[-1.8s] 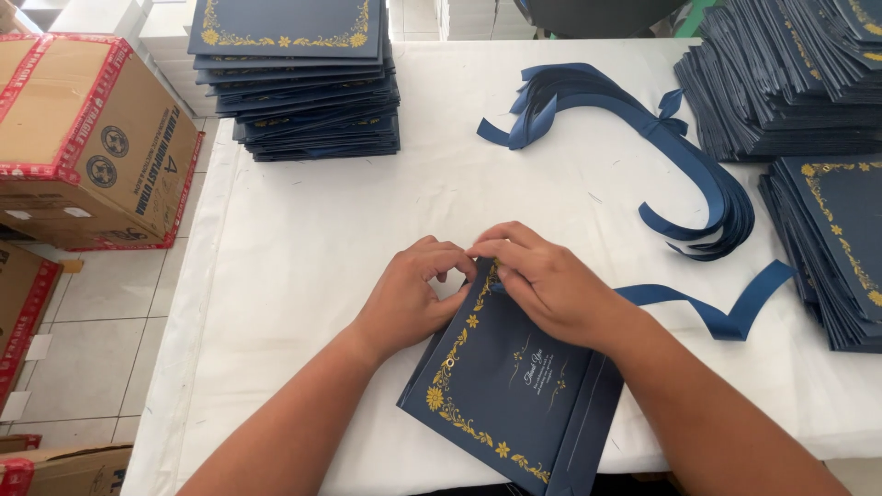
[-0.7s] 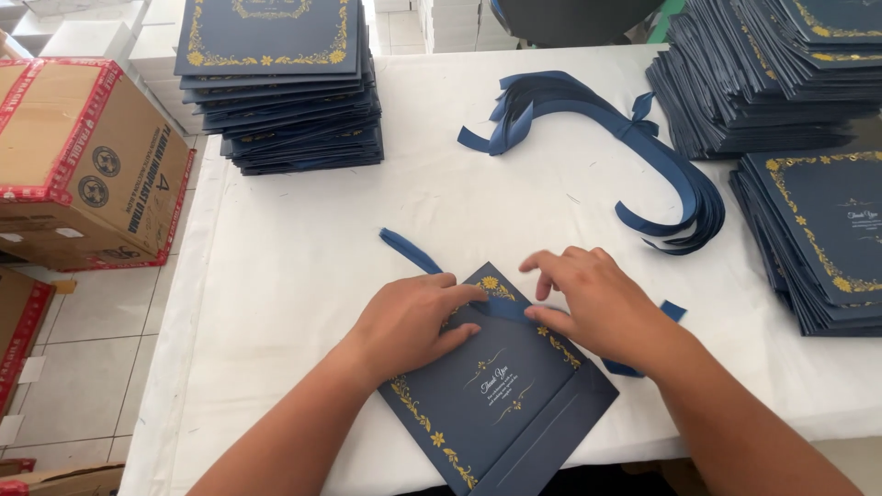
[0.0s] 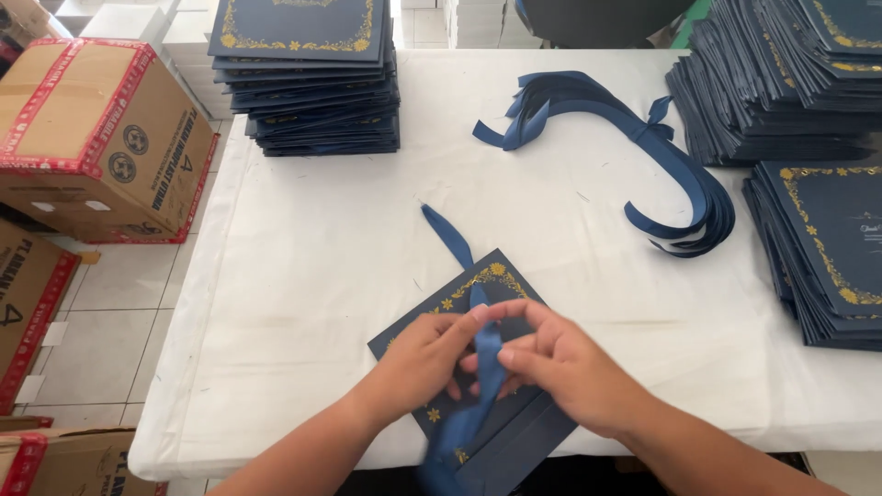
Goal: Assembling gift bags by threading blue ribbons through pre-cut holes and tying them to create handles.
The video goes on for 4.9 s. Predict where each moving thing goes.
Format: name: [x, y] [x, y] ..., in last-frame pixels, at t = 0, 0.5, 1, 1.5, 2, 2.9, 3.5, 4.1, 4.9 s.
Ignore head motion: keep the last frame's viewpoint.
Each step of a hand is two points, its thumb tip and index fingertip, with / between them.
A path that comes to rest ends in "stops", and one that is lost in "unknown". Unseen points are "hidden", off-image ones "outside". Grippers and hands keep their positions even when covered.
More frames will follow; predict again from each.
navy gift bag with gold floral border: [475, 375] [495, 375] [495, 383] [487, 393] stops
blue satin ribbon: [488, 351] [419, 342] [371, 326] [435, 355] [464, 382] [469, 395] [469, 403] [468, 365] [485, 395]
left hand: [490, 305]/[472, 366] [404, 375]/[393, 401] [315, 374]/[315, 379] [403, 354]/[384, 354] [433, 361]/[413, 371] [435, 362]/[438, 359] [434, 357]/[435, 359] [416, 374]/[427, 378] [427, 363]/[443, 373]
right hand: [497, 350]/[478, 319] [504, 303]/[480, 267] [480, 283]/[451, 246] [435, 372]/[451, 372] [459, 346]/[458, 338] [463, 359]/[453, 362] [456, 361]/[449, 365] [452, 378]/[438, 371] [446, 368]/[439, 364]

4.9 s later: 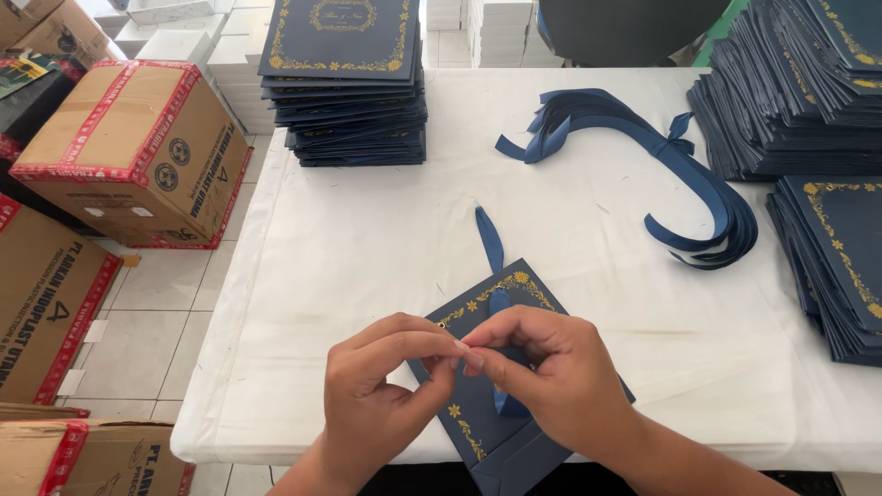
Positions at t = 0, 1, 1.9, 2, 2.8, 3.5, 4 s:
navy gift bag with gold floral border: [513, 378] [505, 376] [507, 381] [507, 381] [506, 383] [504, 383] [500, 395]
blue satin ribbon: [504, 379] [495, 386] [500, 409] [499, 411] [503, 433] [499, 402] [473, 366]
left hand: [452, 347]/[466, 355] [428, 324]/[418, 307] [423, 327]/[433, 329] [419, 326]/[435, 330] [426, 347]/[432, 343] [417, 323]/[427, 305] [367, 239]/[364, 206]
right hand: [468, 354]/[461, 351] [456, 323]/[463, 327] [450, 332]/[458, 337] [449, 333]/[457, 339] [448, 352]/[452, 359] [486, 288]/[482, 257] [509, 283]/[499, 244]

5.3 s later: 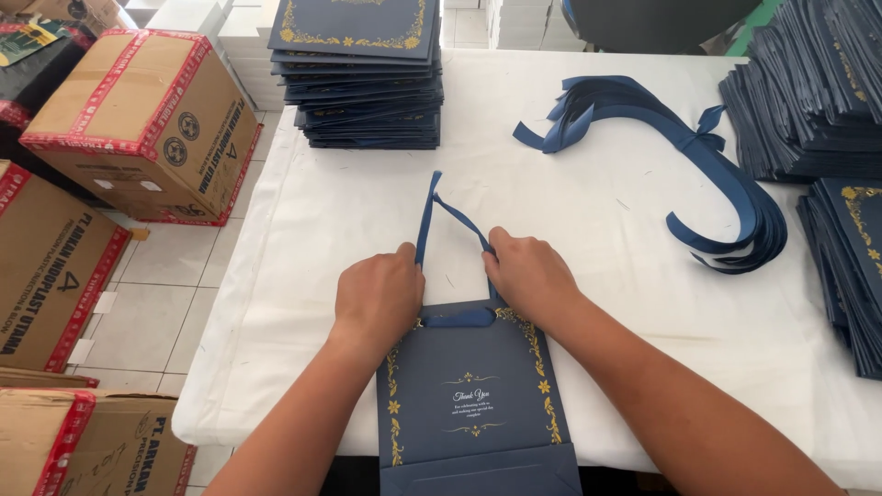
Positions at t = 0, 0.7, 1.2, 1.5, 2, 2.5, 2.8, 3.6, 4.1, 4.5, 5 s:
navy gift bag with gold floral border: [474, 404] [480, 404] [479, 387] [479, 387] [479, 387] [479, 387] [479, 387] [477, 382] [468, 361] [468, 332] [487, 280]
blue satin ribbon: [459, 317] [459, 317] [452, 234] [460, 222] [463, 220] [456, 224] [466, 223] [452, 219] [428, 206] [424, 197] [445, 204]
left hand: [405, 274]/[396, 282] [424, 253]/[396, 259] [448, 212]/[442, 203] [456, 197]/[451, 193] [457, 202]/[448, 189] [452, 189]/[442, 185] [441, 183]/[442, 179] [435, 183]/[436, 186] [397, 161]/[401, 172] [372, 154]/[368, 166] [431, 190]/[426, 202]
right hand: [493, 256]/[504, 266] [488, 238]/[508, 248] [448, 210]/[445, 205] [464, 184]/[461, 192] [463, 183]/[458, 188] [452, 189]/[447, 195] [461, 186]/[452, 196] [431, 222]/[459, 202] [433, 227]/[432, 217] [456, 215]/[453, 225] [453, 198]/[450, 196]

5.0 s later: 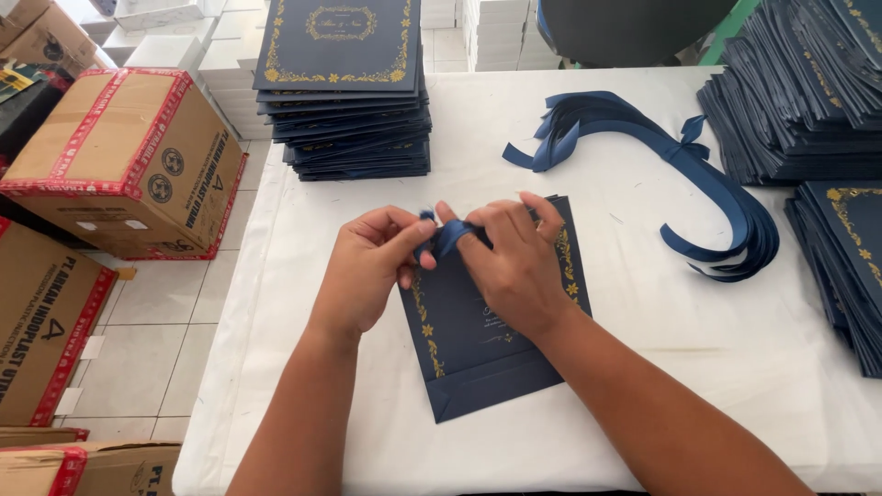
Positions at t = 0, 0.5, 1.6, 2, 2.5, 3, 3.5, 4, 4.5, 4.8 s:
navy gift bag with gold floral border: [493, 309] [484, 322] [485, 333] [487, 336] [485, 347] [484, 349] [487, 355] [495, 367] stops
blue satin ribbon: [448, 237] [439, 256] [448, 231] [455, 234] [466, 240] [445, 246] [455, 255] [455, 256] [460, 249] [455, 247]
left hand: [432, 224]/[429, 237] [431, 257]/[408, 197] [436, 237]/[386, 149] [440, 241]/[390, 152] [448, 240]/[426, 166] [428, 237]/[380, 175] [427, 230]/[388, 188] [430, 222]/[434, 217] [457, 243]/[452, 221] [446, 234]/[448, 228]
right hand: [455, 232]/[453, 229] [442, 251]/[437, 252] [447, 248]/[448, 249] [449, 241]/[454, 249] [452, 239]/[450, 224] [449, 237]/[453, 242] [444, 248]/[452, 246] [455, 243]/[456, 242] [462, 232]/[467, 232] [454, 233]/[468, 230]

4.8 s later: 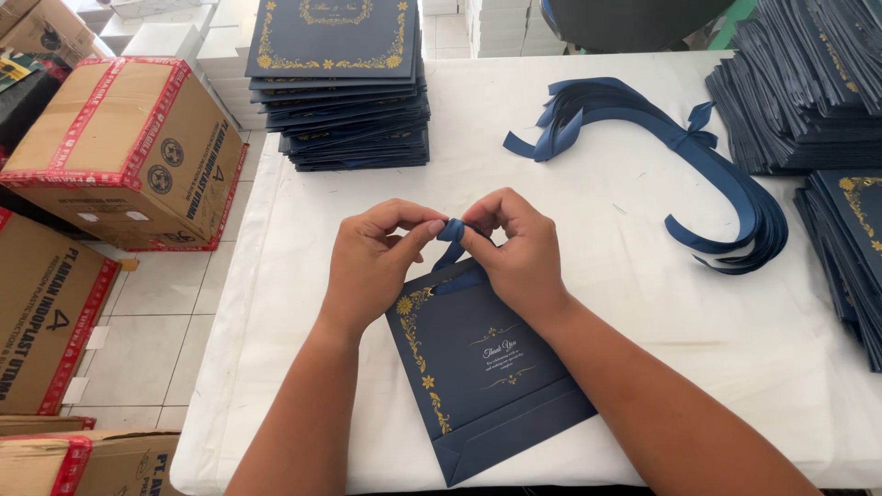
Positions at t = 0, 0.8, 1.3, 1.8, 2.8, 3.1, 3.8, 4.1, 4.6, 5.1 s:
navy gift bag with gold floral border: [493, 360] [496, 362] [493, 369] [493, 362] [482, 366] [487, 366] [493, 366] [494, 366] [495, 368] [632, 398]
blue satin ribbon: [453, 238] [444, 227] [451, 229] [446, 233] [452, 235] [466, 242] [471, 235] [467, 239] [457, 246] [706, 280]
left hand: [444, 226]/[446, 219] [434, 211]/[443, 207] [445, 213]/[454, 211] [438, 230]/[454, 180] [442, 228]/[454, 261] [459, 227]/[465, 261] [457, 231]/[471, 259] [454, 232]/[467, 259] [456, 228]/[469, 238] [538, 410]/[526, 393]
right hand: [452, 224]/[467, 222] [450, 226]/[440, 239] [458, 228]/[448, 239] [452, 216]/[448, 214] [457, 222]/[467, 209] [450, 232]/[457, 231] [454, 249]/[466, 222] [473, 232]/[476, 228] [471, 226]/[469, 221] [759, 205]/[840, 151]

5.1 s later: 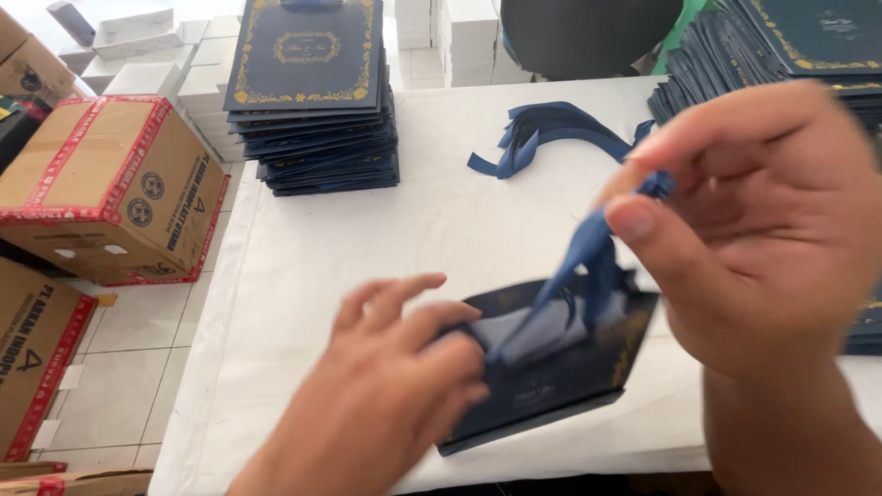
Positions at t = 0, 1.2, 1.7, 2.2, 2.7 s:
navy gift bag with gold floral border: [544, 361] [615, 464] [602, 456] [499, 353] [468, 289]
blue satin ribbon: [586, 255] outside [542, 493] [501, 291] [439, 194]
left hand: [480, 388]/[468, 372] outside/[550, 421] outside/[546, 414] [426, 311]/[358, 229] [445, 349]/[455, 251]
right hand: [613, 192]/[663, 149] outside/[538, 471] outside/[590, 487] [587, 348]/[589, 262] [594, 359]/[490, 318]

